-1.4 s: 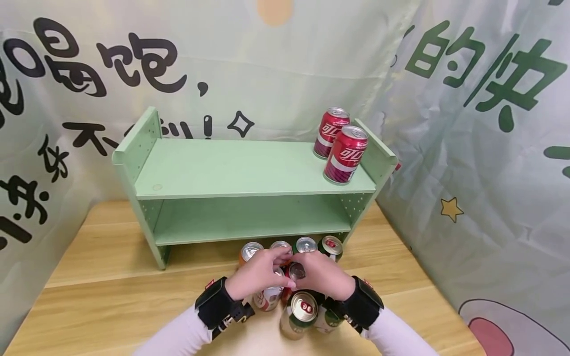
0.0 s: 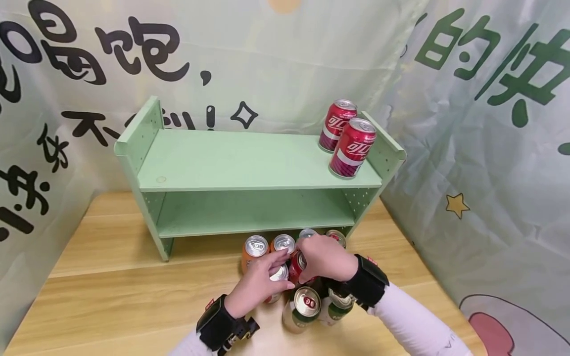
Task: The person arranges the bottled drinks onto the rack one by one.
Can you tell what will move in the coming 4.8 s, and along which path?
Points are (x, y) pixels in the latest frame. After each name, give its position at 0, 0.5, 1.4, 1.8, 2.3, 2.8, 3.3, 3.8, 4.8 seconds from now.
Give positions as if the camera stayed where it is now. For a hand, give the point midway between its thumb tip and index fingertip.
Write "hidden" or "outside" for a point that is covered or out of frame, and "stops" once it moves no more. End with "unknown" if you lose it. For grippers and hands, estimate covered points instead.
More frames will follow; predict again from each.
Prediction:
red cola can with yellow and black pattern: (297, 268) (304, 258) (289, 253) (287, 230) (287, 202) (288, 170) (288, 163) (292, 154) (293, 139)
left hand: (296, 268) (304, 263) (300, 258) (296, 244) (292, 218) (291, 180) (290, 163) (298, 155) (296, 145)
right hand: (308, 272) (311, 259) (295, 247) (288, 216) (291, 198) (293, 161) (292, 151) (296, 149) (299, 134)

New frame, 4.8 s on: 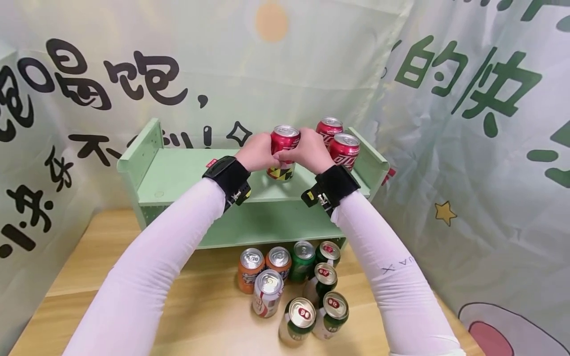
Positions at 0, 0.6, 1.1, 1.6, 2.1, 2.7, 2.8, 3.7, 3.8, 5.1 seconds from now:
red cola can with yellow and black pattern: (283, 152) (285, 142) (287, 143) (282, 141) stops
left hand: (287, 158) (286, 150) (282, 155) (269, 169) (263, 233) (261, 272) (261, 280) (269, 292) (271, 294) (273, 294)
right hand: (289, 148) (288, 139) (286, 144) (283, 172) (276, 233) (271, 276) (270, 281) (272, 300) (274, 303) (269, 294)

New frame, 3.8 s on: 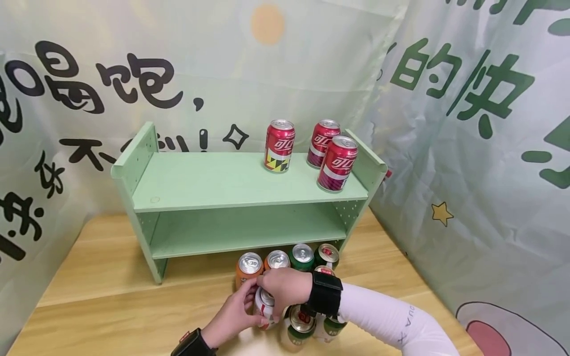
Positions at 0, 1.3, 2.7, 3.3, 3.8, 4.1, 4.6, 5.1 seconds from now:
white Coca-Cola can: (265, 306) (262, 296) (261, 243) (281, 204) (287, 177) (284, 171) (285, 168) (284, 163)
left hand: (270, 299) (272, 299) (265, 245) (289, 205) (284, 172) (283, 163) (284, 160) (282, 156)
right hand: (273, 308) (268, 299) (273, 241) (290, 196) (293, 172) (290, 164) (288, 160) (290, 156)

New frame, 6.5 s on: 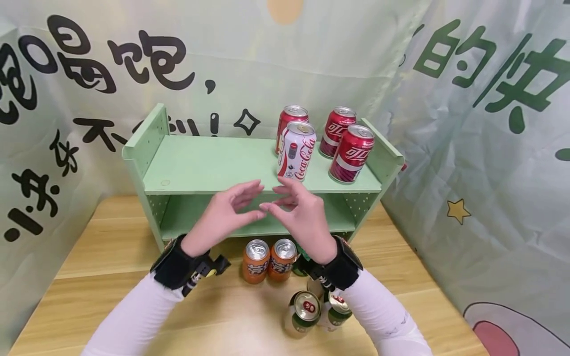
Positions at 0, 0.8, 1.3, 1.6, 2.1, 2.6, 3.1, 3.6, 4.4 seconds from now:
orange Fanta can: (256, 261) (256, 261) (252, 260) (253, 261) (251, 263) (250, 263) (246, 253) (239, 246) (219, 202)
left hand: (267, 196) (249, 238) (257, 261) (262, 266) (261, 267) (260, 267) (256, 259) (245, 251) (225, 211)
right hand: (274, 193) (253, 237) (257, 258) (256, 256) (258, 260) (258, 261) (250, 250) (243, 237) (229, 206)

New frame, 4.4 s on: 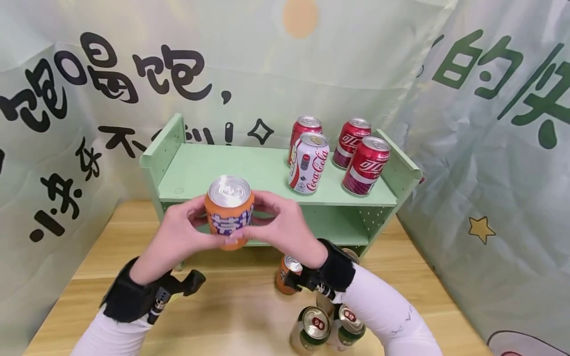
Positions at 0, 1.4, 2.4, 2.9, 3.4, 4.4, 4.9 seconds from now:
orange Fanta can: (230, 212) (216, 165) (212, 144) (212, 136) stops
left hand: (236, 220) (221, 167) (218, 129) (218, 122) (217, 128) (231, 237) (261, 259)
right hand: (240, 216) (223, 165) (220, 143) (221, 137) (223, 146) (250, 222) (291, 263)

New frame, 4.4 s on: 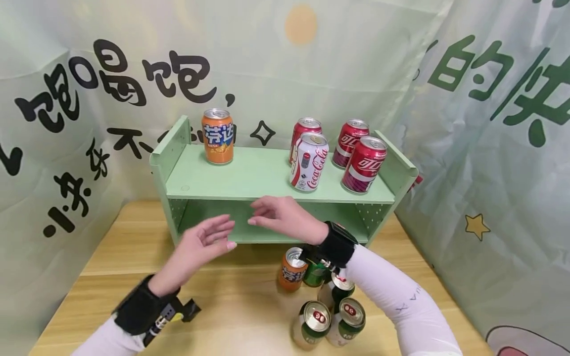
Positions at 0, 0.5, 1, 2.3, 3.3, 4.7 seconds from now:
orange Fanta can: (291, 270) (291, 268) (291, 268) (264, 256) (236, 211) (212, 160)
left hand: (235, 232) (263, 255) (301, 269) (272, 257) (243, 211) (217, 156)
right hand: (254, 218) (293, 259) (300, 268) (283, 252) (251, 205) (226, 152)

